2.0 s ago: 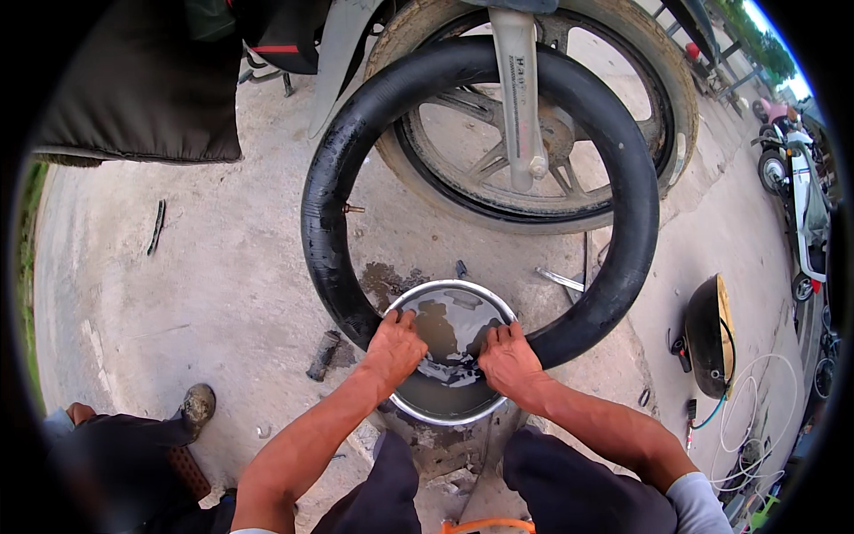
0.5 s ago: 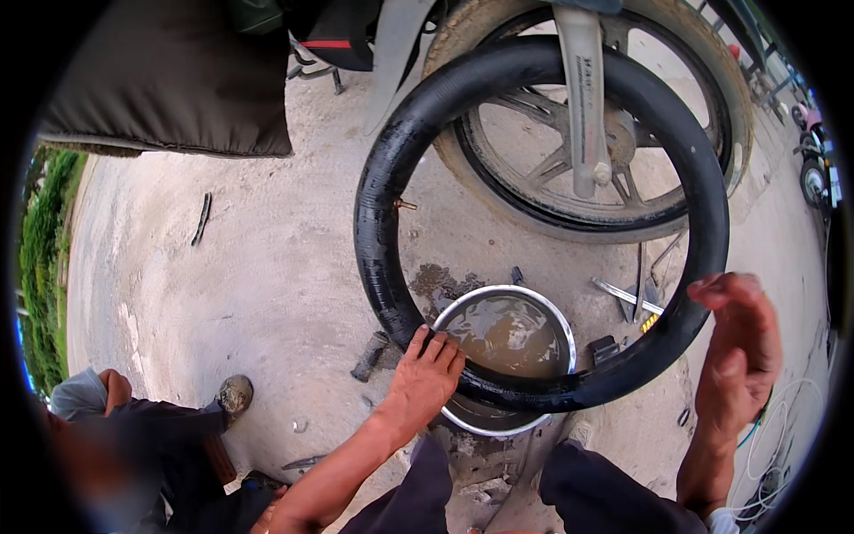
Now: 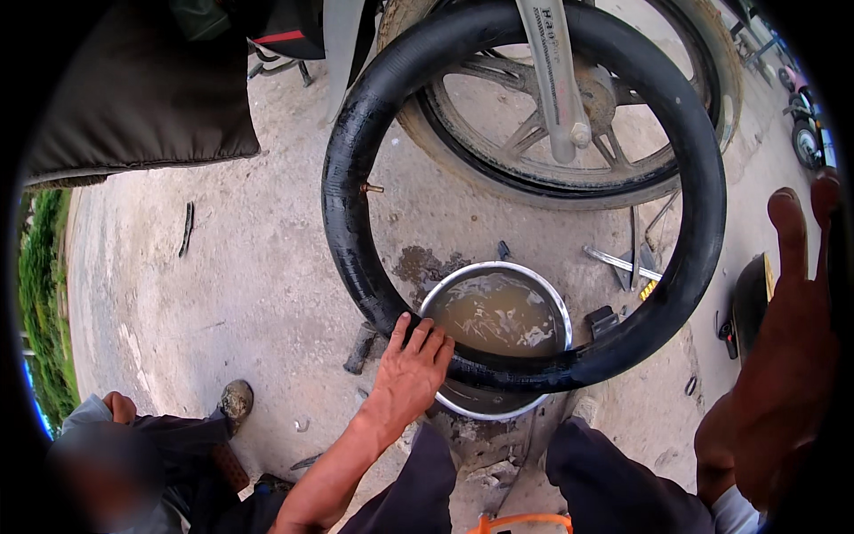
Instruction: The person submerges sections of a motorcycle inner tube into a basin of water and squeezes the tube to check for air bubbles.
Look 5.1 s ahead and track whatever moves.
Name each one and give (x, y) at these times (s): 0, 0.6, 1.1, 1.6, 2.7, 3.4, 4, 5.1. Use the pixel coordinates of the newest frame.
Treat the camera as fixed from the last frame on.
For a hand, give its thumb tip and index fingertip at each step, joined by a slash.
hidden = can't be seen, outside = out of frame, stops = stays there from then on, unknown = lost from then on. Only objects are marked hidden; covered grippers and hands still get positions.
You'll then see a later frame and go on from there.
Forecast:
black motorcycle inner tube: (523, 194) (529, 199) (561, 195) (517, 222) (529, 220) (526, 209) (520, 190) (515, 193)
left hand: (436, 363)/(447, 339) (391, 318)/(324, 271) (359, 258)/(327, 240) (363, 136)/(330, 79) (417, 360)/(447, 322) (425, 351)/(444, 318) (430, 337)/(439, 314) (435, 329)/(439, 316)

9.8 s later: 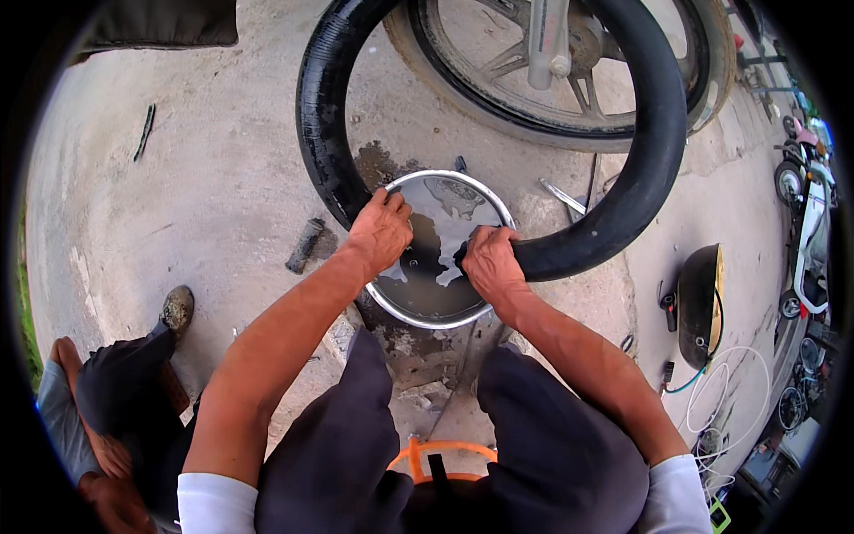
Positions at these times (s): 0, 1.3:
left hand: (392, 240)/(391, 230) (378, 252)/(397, 233)

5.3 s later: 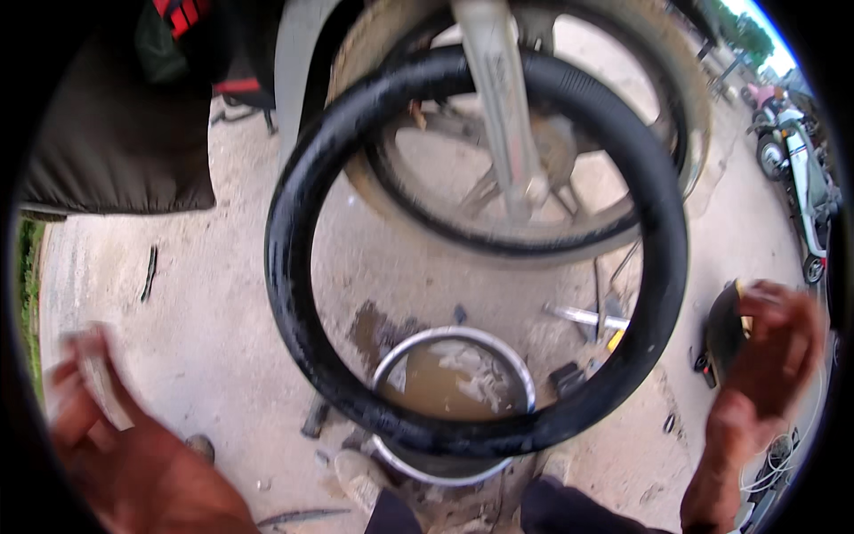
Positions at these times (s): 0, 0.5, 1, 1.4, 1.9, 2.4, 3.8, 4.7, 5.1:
black motorcycle inner tube: (476, 250) (510, 249) (558, 263) (510, 251) (510, 242) (497, 242) stops
left hand: (226, 479)/(112, 351) (341, 343)/(302, 321) (356, 206)/(308, 152) (333, 283)/(286, 204) (394, 424)/(413, 384) (386, 427)/(404, 388) (410, 393)/(413, 378) (410, 388)/(407, 381) (411, 386)/(408, 380)
right hand: (705, 385)/(775, 270) (642, 200)/(652, 111) (715, 353)/(757, 284) (646, 352)/(706, 307) (582, 437)/(581, 382) (555, 432)/(546, 393) (522, 408)/(532, 396) (510, 404)/(521, 394) (511, 401)/(521, 393)

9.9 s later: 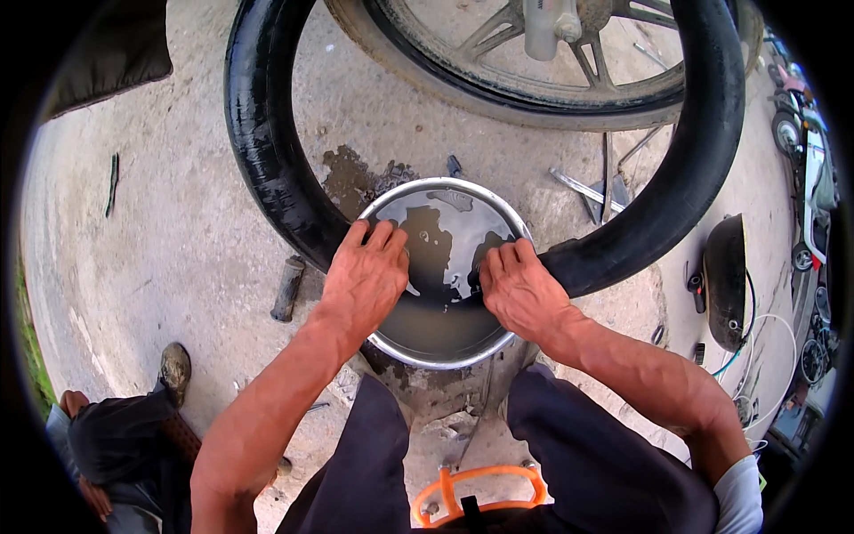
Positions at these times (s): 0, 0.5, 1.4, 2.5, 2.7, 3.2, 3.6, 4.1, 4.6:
black motorcycle inner tube: (484, 100) (488, 102) (521, 59) (500, 103) (499, 99) (492, 102) stops
left hand: (386, 271)/(390, 259) (388, 291)/(400, 268) (345, 277)/(307, 205) (324, 201)/(296, 100) (360, 318)/(378, 256) (360, 308)/(380, 254) (368, 307)/(386, 254) (369, 298)/(386, 257) (373, 275)/(383, 256)
right hand: (500, 286)/(504, 270) (521, 306)/(511, 274) (688, 167)/(741, 116) (671, 253)/(665, 239) (656, 258)/(654, 239) (543, 331)/(546, 272) (532, 334)/(523, 279) (523, 308)/(516, 281) (502, 298)/(506, 283)

